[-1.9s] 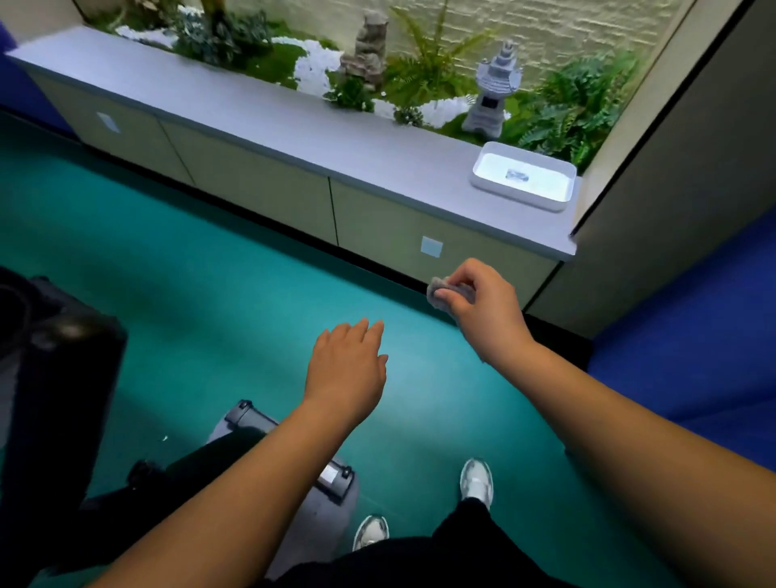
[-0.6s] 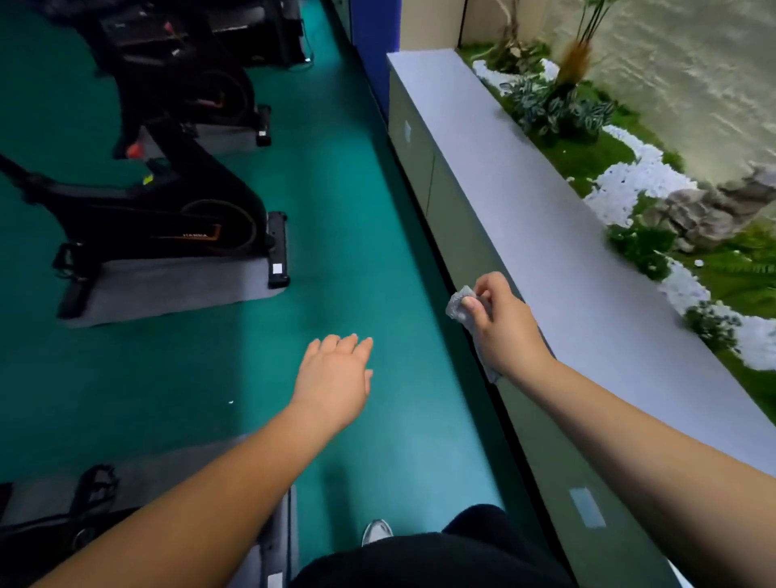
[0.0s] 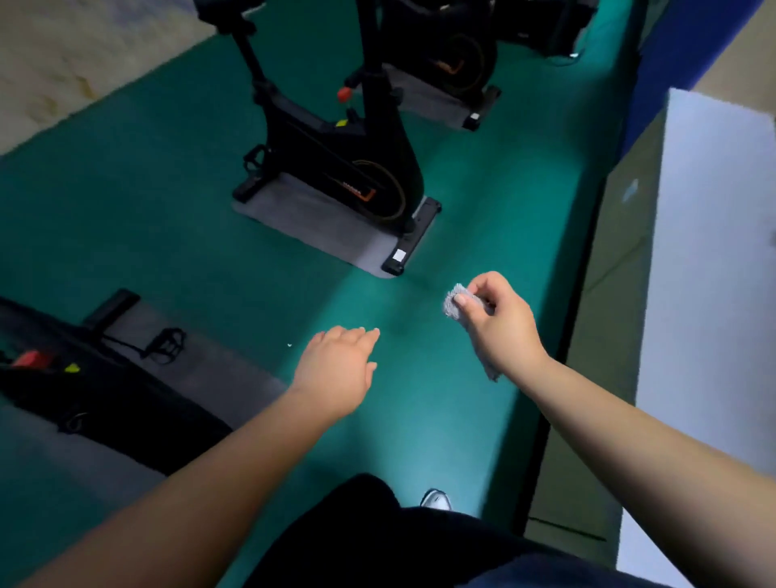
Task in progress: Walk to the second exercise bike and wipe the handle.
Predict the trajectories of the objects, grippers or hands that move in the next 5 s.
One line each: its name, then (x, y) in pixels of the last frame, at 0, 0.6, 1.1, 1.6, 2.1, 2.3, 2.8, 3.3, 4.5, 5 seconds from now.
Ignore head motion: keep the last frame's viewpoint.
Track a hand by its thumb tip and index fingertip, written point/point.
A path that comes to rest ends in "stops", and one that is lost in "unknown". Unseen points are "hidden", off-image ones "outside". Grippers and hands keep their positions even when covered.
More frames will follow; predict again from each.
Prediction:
small gray cleaning cloth: (461, 306) (309, 178) (201, 133) (107, 154) outside outside outside outside outside outside
left hand: (373, 358)/(375, 321) (270, 255)/(258, 226) (205, 203)/(177, 185) (153, 211)/(105, 211) (82, 238)/(32, 250) (39, 236)/outside outside outside outside outside
right hand: (461, 295)/(471, 302) (303, 171)/(312, 171) (194, 130)/(203, 126) (96, 153)/(99, 148) outside outside outside outside outside outside

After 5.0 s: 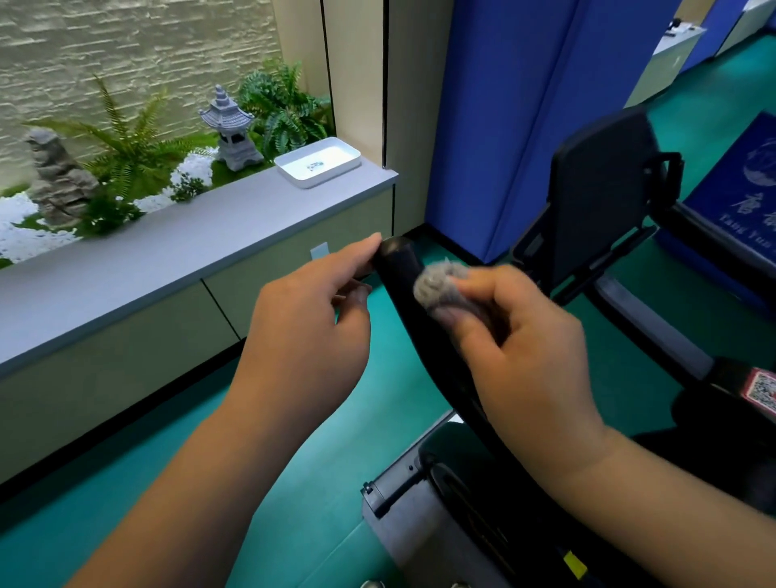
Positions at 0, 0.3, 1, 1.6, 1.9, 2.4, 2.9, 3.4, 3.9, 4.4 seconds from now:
small gray cleaning cloth: (441, 287) (440, 267) (436, 257) (409, 310) (370, 292) (425, 360) (519, 396) (509, 388) (497, 383) (493, 371)
left hand: (355, 290)/(381, 233) (359, 291)/(383, 232) (362, 296)/(379, 234) (351, 300)/(380, 229) (334, 301)/(380, 240) (371, 304)/(394, 232) (405, 328)/(413, 263) (402, 341)/(414, 278) (387, 343)/(410, 279) (375, 334)/(407, 277)
right hand: (435, 306)/(438, 290) (436, 265)/(442, 270) (441, 258)/(437, 260) (410, 325)/(415, 319) (364, 310)/(376, 300) (416, 375)/(418, 362) (509, 416)/(516, 407) (495, 399)/(504, 390) (468, 363)/(474, 368) (464, 338)/(477, 346)

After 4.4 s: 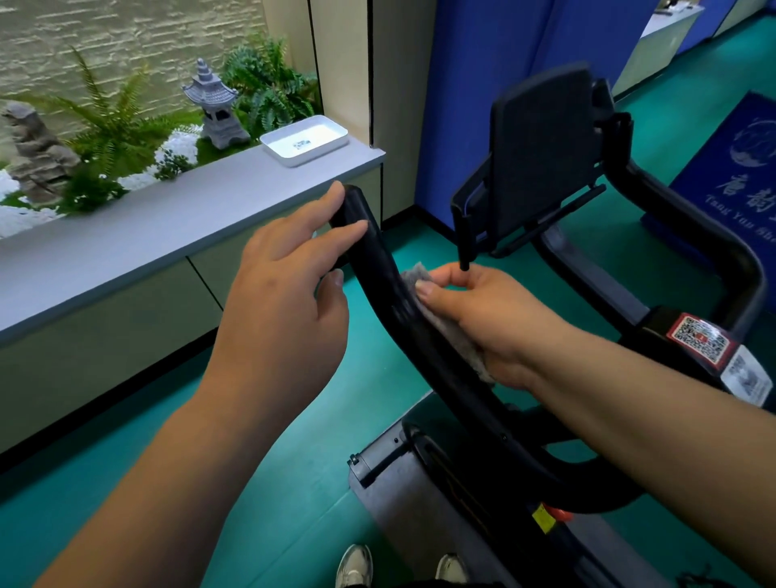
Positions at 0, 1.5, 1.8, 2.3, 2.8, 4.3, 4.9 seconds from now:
small gray cleaning cloth: (439, 315) (479, 406) (409, 341) (435, 371) (490, 415) (607, 475) (686, 412)
left hand: (325, 277)/(354, 223) (352, 290)/(368, 232) (355, 291)/(369, 233) (365, 306)/(376, 248) (395, 346)/(401, 290) (524, 432)/(515, 394) (515, 435)/(510, 400)
right hand: (414, 286)/(423, 291) (480, 433)/(463, 404) (399, 364)/(394, 359) (433, 393)/(421, 380) (489, 451)/(468, 426) (608, 498)/(585, 458) (676, 428)/(676, 402)

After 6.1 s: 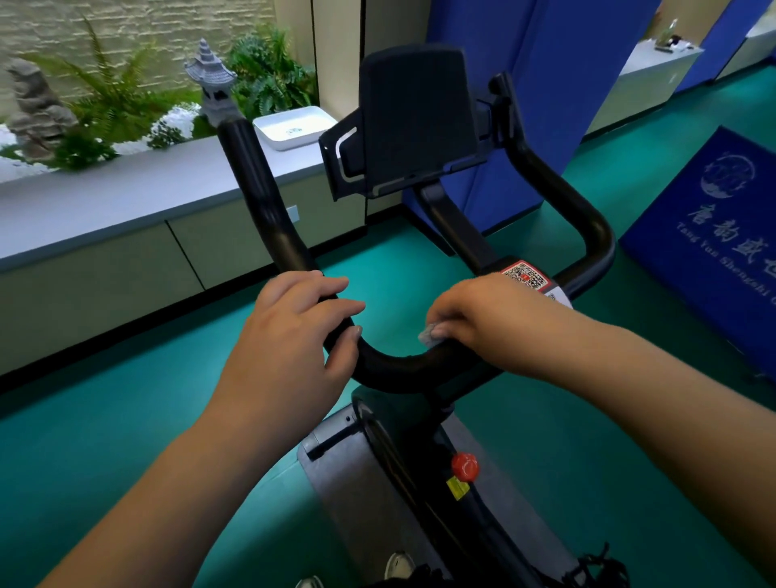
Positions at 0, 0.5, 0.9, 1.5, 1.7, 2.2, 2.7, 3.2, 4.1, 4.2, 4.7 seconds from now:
small gray cleaning cloth: (429, 336) (383, 347) (389, 346) (461, 339) (481, 386) (465, 395) (423, 413) (440, 402) (400, 415) (404, 410) (338, 409)
left hand: (353, 328)/(357, 311) (354, 329)/(356, 314) (354, 327)/(356, 313) (353, 323)/(357, 309) (349, 323)/(355, 309) (348, 321)/(354, 307) (345, 320)/(353, 308) (348, 319)/(354, 305) (355, 320)/(358, 302) (353, 319)/(359, 302) (323, 279)/(336, 272)
right hand: (421, 331)/(427, 335) (377, 345)/(374, 349) (383, 345)/(380, 348) (457, 359)/(455, 338) (472, 381)/(498, 359) (491, 366)/(506, 364) (455, 384)/(466, 387) (471, 372)/(485, 374) (433, 388)/(448, 391) (439, 386)/(452, 387) (375, 389)/(388, 390)

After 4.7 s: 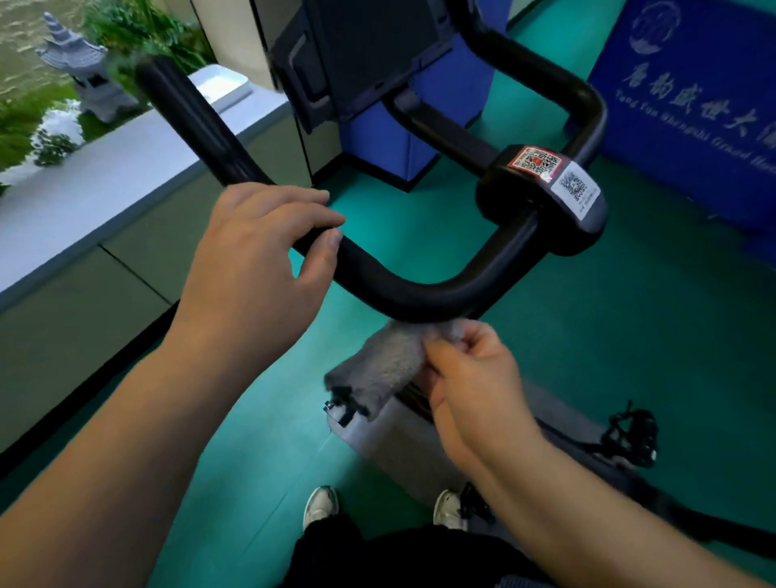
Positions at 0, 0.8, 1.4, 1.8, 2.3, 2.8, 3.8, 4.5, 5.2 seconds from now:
small gray cleaning cloth: (388, 361) (342, 343) (319, 315) (276, 277) (268, 279) (198, 215) (296, 287) (233, 460) outside
left hand: (332, 227)/(340, 217) (300, 205)/(315, 198) (237, 168)/(267, 157) (214, 150)/(243, 139) (206, 146)/(241, 130) (178, 127)/(219, 86) (186, 137)/(221, 124) (187, 331)/(220, 337) outside
right hand: (418, 330)/(433, 325) (372, 321)/(392, 319) (351, 299)/(369, 284) (311, 265)/(321, 257) (306, 268)/(312, 273) (225, 201)/(241, 194) (321, 276)/(341, 279) (275, 459)/(274, 438) outside

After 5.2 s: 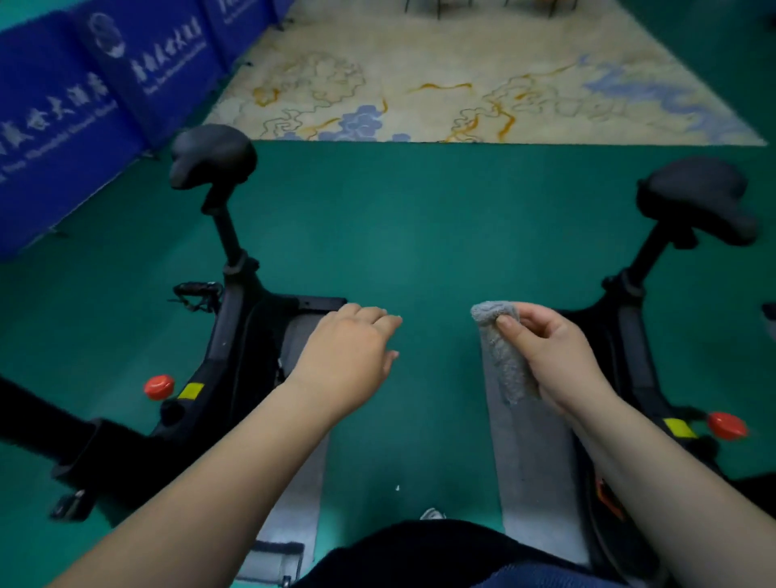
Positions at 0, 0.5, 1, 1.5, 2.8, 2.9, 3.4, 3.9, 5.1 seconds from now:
small gray cleaning cloth: (504, 347) (658, 325) (757, 315) outside outside outside outside outside outside
left hand: (399, 346)/(400, 308) (558, 300)/(569, 280) (651, 257)/(684, 253) outside outside outside outside outside outside
right hand: (496, 320)/(492, 310) (667, 296)/(657, 291) outside outside outside outside outside outside outside

